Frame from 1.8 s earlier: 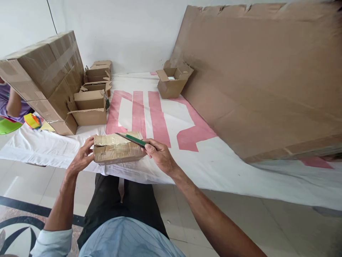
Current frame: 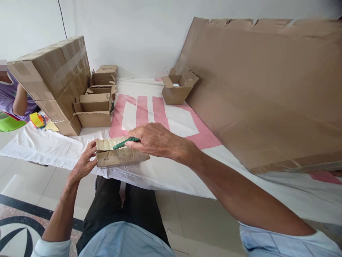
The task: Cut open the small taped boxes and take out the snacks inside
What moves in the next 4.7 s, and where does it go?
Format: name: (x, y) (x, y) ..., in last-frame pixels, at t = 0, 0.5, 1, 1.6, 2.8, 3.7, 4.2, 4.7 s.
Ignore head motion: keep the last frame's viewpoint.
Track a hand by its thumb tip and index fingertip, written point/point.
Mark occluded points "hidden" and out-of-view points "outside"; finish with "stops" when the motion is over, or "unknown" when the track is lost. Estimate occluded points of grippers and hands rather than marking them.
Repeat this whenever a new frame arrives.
green utility knife: (126, 142) (134, 139) (148, 146) (161, 154) hidden hidden hidden hidden
left hand: (103, 158)/(107, 149) (101, 157)/(106, 148) (102, 155)/(105, 146) (106, 164)/(101, 133) (108, 165)/(105, 134) (94, 150)/(94, 133) (111, 168)/(108, 135) (110, 164)/(104, 132)

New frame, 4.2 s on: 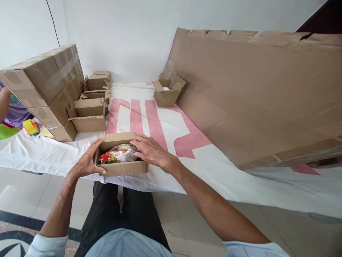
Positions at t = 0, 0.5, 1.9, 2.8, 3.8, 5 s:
small taped cardboard box with blue-edged label: (121, 156) (119, 157) (121, 164) stops
red and clear rice cracker bag: (119, 154) (116, 153) (125, 143) (128, 129) (118, 130) (116, 127)
open small cardboard box with long flaps: (89, 116) (89, 116) (88, 112) (76, 114) stops
left hand: (107, 173)/(103, 140) (106, 169)/(99, 137) (94, 117)/(93, 123) (108, 138)/(108, 132) (99, 133)/(103, 127) (101, 129)/(97, 133)
right hand: (135, 151)/(129, 148) (131, 144)/(128, 148) (156, 138)/(152, 141) (151, 125)/(150, 128) (133, 123)/(133, 112) (115, 98)/(123, 91)

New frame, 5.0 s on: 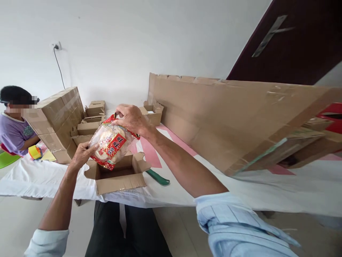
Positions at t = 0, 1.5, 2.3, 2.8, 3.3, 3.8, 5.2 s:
small taped cardboard box with blue-edged label: (119, 176) (119, 176) (119, 176) (119, 176) (119, 176) (119, 176) (127, 177)
red and clear rice cracker bag: (111, 142) (105, 142) (107, 143) (106, 140) (106, 143) (102, 134) (95, 154)
left hand: (101, 147)/(98, 151) (104, 155)/(102, 156) (104, 156)/(102, 157) (105, 156)/(103, 156) (105, 159)/(101, 159) (100, 153)/(98, 150) (85, 155)/(88, 151)

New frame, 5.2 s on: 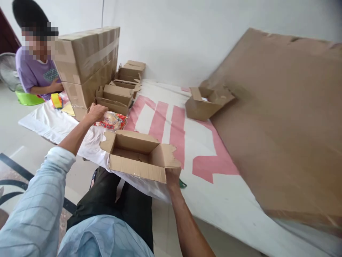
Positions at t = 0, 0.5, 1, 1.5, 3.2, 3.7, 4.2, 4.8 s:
small taped cardboard box with blue-edged label: (138, 155) (136, 155) (135, 155) (132, 155) hidden hidden (127, 156) (127, 154)
red and clear rice cracker bag: (112, 120) (116, 117) (113, 113) (111, 110) (117, 106) (116, 105) (114, 105) (112, 108)
left hand: (101, 118)/(105, 114) (106, 113)/(110, 105) (117, 122)/(108, 108) (116, 118)/(108, 105) (118, 116)/(108, 102) (118, 113)/(110, 99) (116, 113)/(108, 100) (113, 120)/(106, 107)

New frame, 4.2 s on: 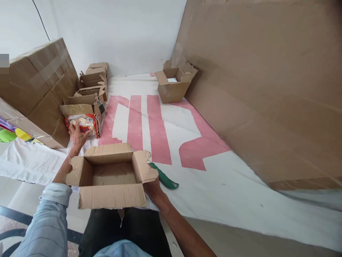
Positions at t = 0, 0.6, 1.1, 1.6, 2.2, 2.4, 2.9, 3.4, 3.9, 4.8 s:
small taped cardboard box with blue-edged label: (111, 176) (111, 173) (110, 174) (98, 163) (93, 166) (87, 168) (86, 170) (81, 169) (80, 172) (84, 170)
red and clear rice cracker bag: (82, 125) (79, 131) stops
left hand: (89, 131)/(77, 120) (87, 140)/(77, 128) (83, 180)/(83, 179) unknown
right hand: (135, 169)/(135, 171) (131, 169)/(132, 169) (133, 173)/(133, 171) (129, 172)/(125, 164) (109, 182)/(108, 167) (105, 182)/(104, 167) (96, 172)/(99, 156) (85, 165)/(81, 150) (85, 169)/(77, 162) (86, 172)/(78, 159)

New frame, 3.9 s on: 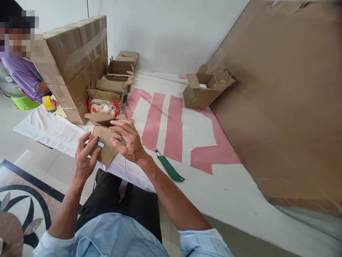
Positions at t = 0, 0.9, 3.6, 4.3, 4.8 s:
small taped cardboard box with blue-edged label: (106, 140) (111, 138) (114, 141) (117, 137) (117, 137)
left hand: (98, 147)/(100, 139) (100, 146)/(103, 148) unknown
right hand: (112, 138)/(106, 130) (113, 140)/(109, 127) (119, 147)/(116, 140) (119, 142)/(116, 138) (118, 142)/(117, 139)

